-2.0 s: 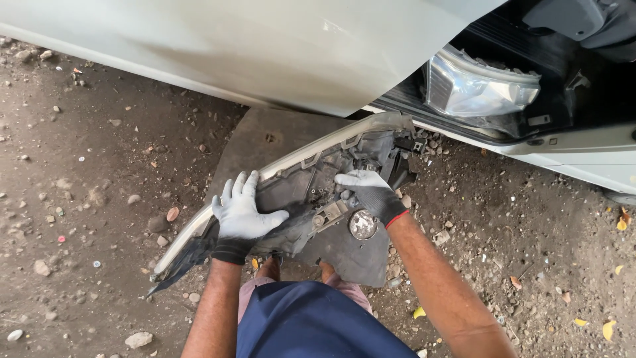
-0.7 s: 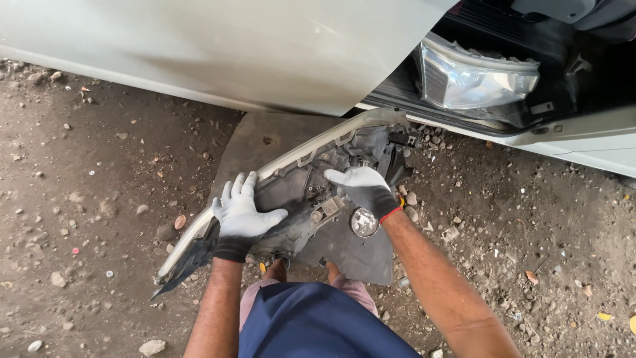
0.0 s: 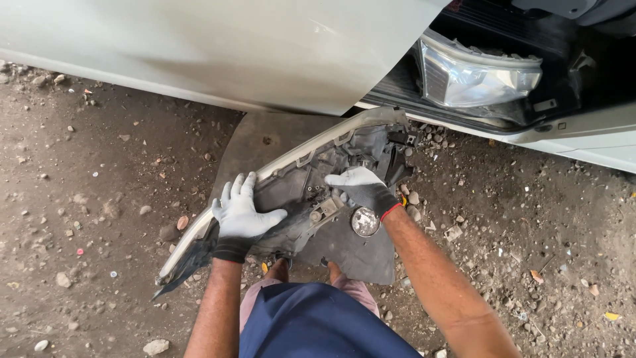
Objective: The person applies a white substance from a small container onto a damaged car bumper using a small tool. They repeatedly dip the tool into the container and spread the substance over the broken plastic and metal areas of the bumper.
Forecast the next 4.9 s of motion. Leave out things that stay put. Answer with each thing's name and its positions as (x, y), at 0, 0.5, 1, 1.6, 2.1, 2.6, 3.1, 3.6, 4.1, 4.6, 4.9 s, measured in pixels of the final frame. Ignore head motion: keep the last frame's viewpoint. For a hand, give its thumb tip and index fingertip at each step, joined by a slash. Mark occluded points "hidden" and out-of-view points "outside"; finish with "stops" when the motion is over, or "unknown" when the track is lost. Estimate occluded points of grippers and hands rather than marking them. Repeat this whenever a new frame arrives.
dusty headlight assembly with black plastic housing: (293, 190) (292, 188) (293, 189) (301, 187) (307, 187) (302, 189) stops
small white glue bottle with thin nozzle: hidden hidden hidden (381, 194) (375, 201) (385, 212) (374, 200) (376, 202) (370, 196) stops
right hand: (328, 180)/(341, 198) (336, 181)/(341, 196) (329, 182)/(336, 195) (357, 217)/(360, 224) (373, 208)/(372, 193) (379, 218)/(382, 218) (378, 208)/(383, 207) (383, 210)/(387, 208) (377, 204)/(386, 204) stops

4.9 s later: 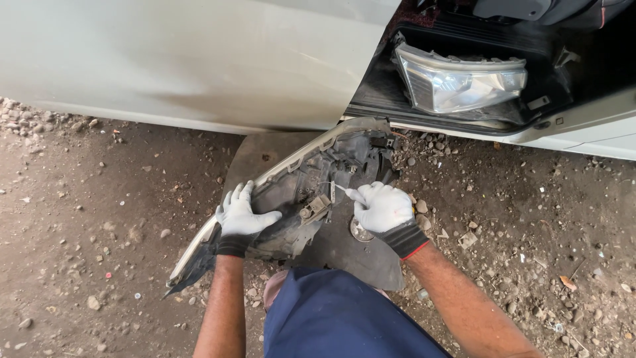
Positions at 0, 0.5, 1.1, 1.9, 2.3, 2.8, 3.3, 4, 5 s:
small white glue bottle with thin nozzle: (352, 194) (352, 193) (353, 189) (351, 193) (351, 198) (396, 225) (393, 218) (385, 223) (378, 223)
left hand: (279, 219)/(249, 182) (279, 219)/(248, 182) (279, 218)/(248, 182) (278, 218)/(247, 181) (277, 218)/(246, 181) (274, 219)/(244, 182) (278, 220)/(247, 185) (257, 202)/(246, 183) (250, 172)/(244, 169)
right hand: (357, 199)/(368, 200) (356, 199)/(364, 199) (356, 194)/(366, 196) (356, 198)/(362, 198) (355, 206)/(354, 202) (391, 233)/(392, 225) (377, 225)/(378, 220) (373, 225)/(374, 219) (370, 225)/(369, 221)

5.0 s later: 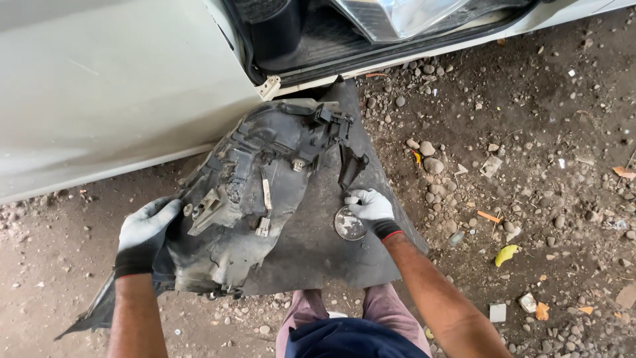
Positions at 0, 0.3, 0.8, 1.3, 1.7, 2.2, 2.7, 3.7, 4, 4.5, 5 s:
dusty headlight assembly with black plastic housing: (232, 204) (229, 203) (241, 217) (239, 212) (248, 200) (244, 197) (235, 188) (227, 182) (226, 203) (243, 193) (243, 193)
small white glue bottle with thin nozzle: (359, 199) (402, 182) (396, 196) (409, 223) (411, 207) (419, 194) (407, 199) (381, 137) (378, 144) (405, 160) (443, 221)
left hand: (174, 205)/(174, 200) (172, 202)/(172, 198) (184, 191)/(184, 189) (215, 161)/(202, 174) (216, 164)/(211, 169) (219, 159)/(211, 163) (192, 158)/(180, 161) (164, 243)/(159, 231) (166, 273)/(161, 260) (162, 264)/(146, 264) (321, 181)/(319, 172)
right hand: (351, 203)/(349, 197) (390, 189)/(386, 180) (385, 209)/(380, 198) (404, 234)/(396, 225) (403, 216)/(398, 213) (402, 203)/(401, 192) (392, 208)/(391, 201) (369, 144)/(364, 141) (368, 151)/(364, 146) (395, 168)/(391, 163) (431, 230)/(429, 227)

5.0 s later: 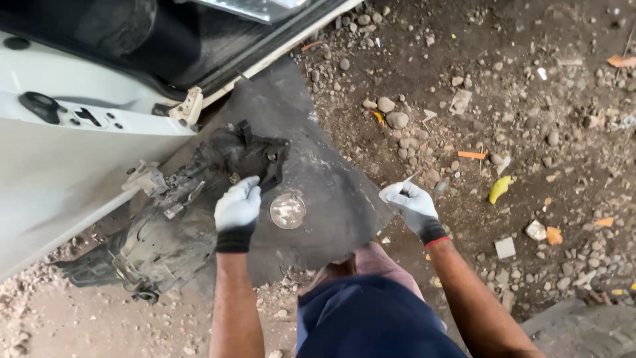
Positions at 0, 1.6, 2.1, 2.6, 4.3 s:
small white glue bottle with thin nozzle: (399, 186) (332, 129) (354, 106) outside hidden
right hand: (389, 199)/(387, 195) (327, 145)/(326, 146) (360, 122)/(354, 124) outside/(374, 5) (352, 83)/(348, 91)

